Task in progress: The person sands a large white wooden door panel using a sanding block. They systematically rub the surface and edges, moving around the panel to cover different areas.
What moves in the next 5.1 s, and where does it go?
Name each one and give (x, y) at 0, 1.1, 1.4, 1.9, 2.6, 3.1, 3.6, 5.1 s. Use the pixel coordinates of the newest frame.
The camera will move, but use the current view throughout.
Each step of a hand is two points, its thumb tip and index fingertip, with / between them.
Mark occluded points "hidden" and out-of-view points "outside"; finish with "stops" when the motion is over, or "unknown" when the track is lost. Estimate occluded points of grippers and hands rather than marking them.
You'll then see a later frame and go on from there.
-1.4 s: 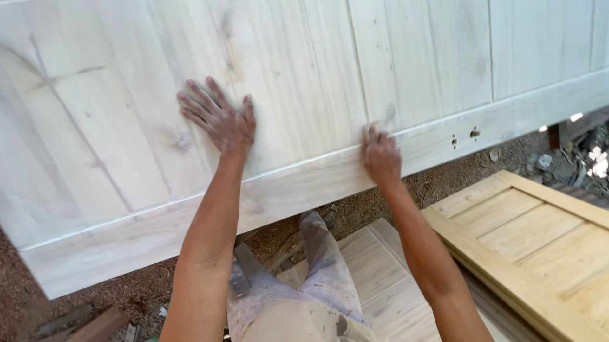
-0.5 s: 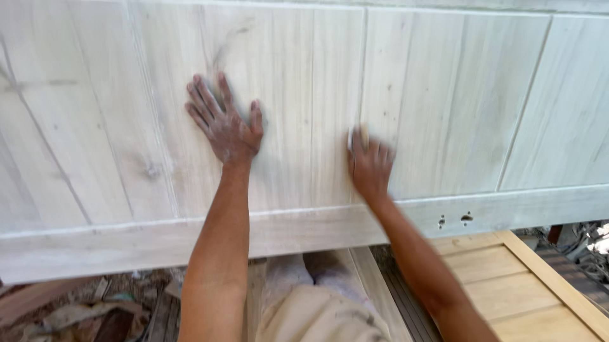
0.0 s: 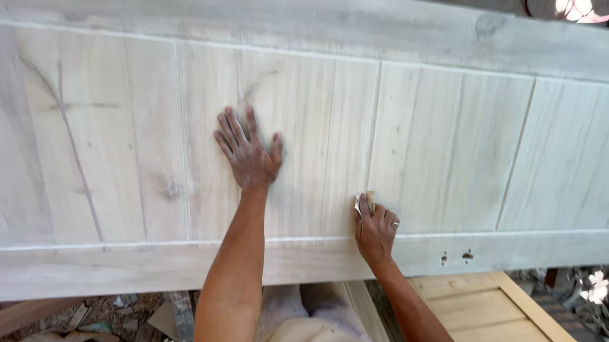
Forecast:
small whitish sanding block: (364, 202) (360, 230) (359, 238) (504, 237) (528, 99) (530, 89) hidden outside
left hand: (277, 134)/(246, 106) (278, 132)/(247, 106) (278, 134)/(248, 107) (398, 207)/(378, 185) (459, 151)/(446, 123) (458, 153)/(444, 127) (459, 150)/(444, 123) (529, 142)/(515, 121)
right hand: (357, 199)/(366, 181) (380, 89)/(382, 84) (355, 246)/(364, 226) (497, 232)/(509, 221) (517, 116)/(526, 100) (519, 103)/(523, 90) (522, 99)/(523, 90) (606, 226)/outside

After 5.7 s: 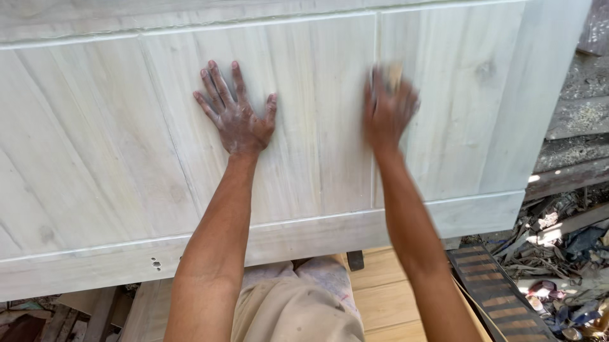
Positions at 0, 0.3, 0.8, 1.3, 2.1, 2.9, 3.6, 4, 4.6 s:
small whitish sanding block: (388, 76) (386, 133) (395, 92) (384, 190) (406, 246) (380, 221) (514, 211) (484, 204) (377, 219)
left hand: (272, 99)/(231, 66) (272, 101)/(231, 69) (275, 99)/(236, 68) (273, 108)/(233, 76) (304, 139)/(286, 104) (364, 218)/(390, 215) (500, 216)/(526, 206) (462, 230)/(483, 212) (328, 227)/(305, 214)
right hand: (370, 91)/(378, 75) (370, 134)/(375, 116) (378, 111)/(387, 90) (373, 196)/(378, 180) (395, 255)/(400, 244) (478, 196)/(503, 199) (489, 228)/(508, 228) (480, 227)/(487, 208) (379, 221)/(370, 222)

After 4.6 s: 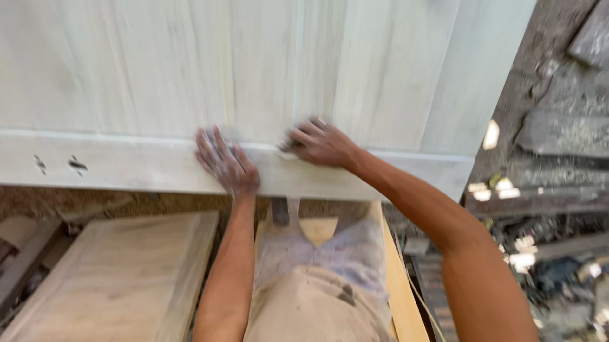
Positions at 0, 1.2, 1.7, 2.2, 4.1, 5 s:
small whitish sanding block: (293, 147) (413, 146) (103, 124) hidden hidden outside
left hand: (234, 146)/(212, 128) (190, 168)/(164, 170) (143, 168)/(120, 177) (148, 160)/(125, 174) outside outside
right hand: (295, 150)/(284, 149) (422, 153)/(400, 147) (136, 131)/(115, 123) unknown

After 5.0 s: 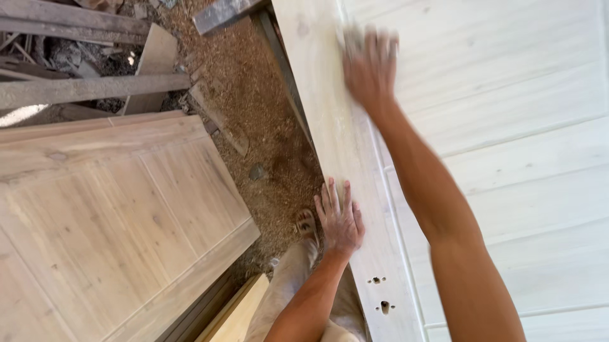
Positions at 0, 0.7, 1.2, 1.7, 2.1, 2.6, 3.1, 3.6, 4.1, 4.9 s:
small whitish sanding block: (353, 38) outside outside outside outside outside outside (381, 232) outside outside
left hand: (355, 203)/(345, 180) outside outside outside outside outside outside (340, 159)/(360, 152) outside outside
right hand: (350, 65)/(355, 44) (336, 14)/outside outside outside outside outside (304, 3)/outside (375, 240)/(370, 218) outside outside

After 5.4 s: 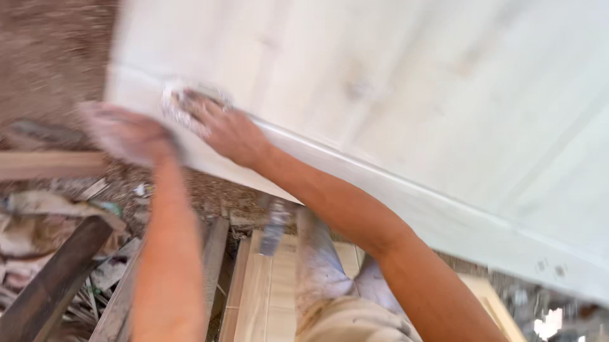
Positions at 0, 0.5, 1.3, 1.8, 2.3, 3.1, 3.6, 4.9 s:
small whitish sanding block: (193, 103) (527, 244) (554, 245) (349, 161) (115, 90) (563, 252) outside outside
left hand: (119, 109)/(90, 110) (391, 170)/(348, 155) (440, 220)/(458, 209) (155, 113)/(119, 107) (151, 119)/(103, 130) (559, 231)/(598, 221) outside outside
right hand: (215, 123)/(183, 103) (528, 251)/(526, 241) (551, 248)/(546, 245) (351, 165)/(345, 156) (124, 126)/(92, 85) (546, 255)/(558, 247) outside outside

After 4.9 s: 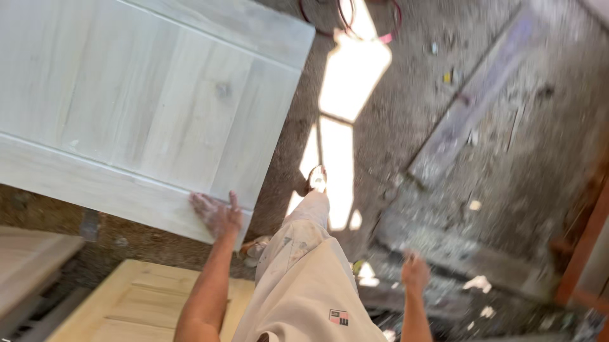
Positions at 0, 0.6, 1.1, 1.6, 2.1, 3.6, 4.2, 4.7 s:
small whitish sanding block: (409, 256) (500, 83) outside outside (155, 8) (214, 28) (207, 31) (224, 29)
left hand: (231, 187)/(197, 190) (346, 172)/(341, 182) outside outside/(182, 18) outside/(176, 10) (259, 17)/(286, 23) (262, 21)/(283, 27) (269, 29)/(286, 35)
right hand: (407, 255)/(408, 249) (461, 53)/(461, 63) outside outside outside/(161, 8) (214, 16)/(226, 33) (206, 20)/(219, 34) (227, 19)/(236, 31)

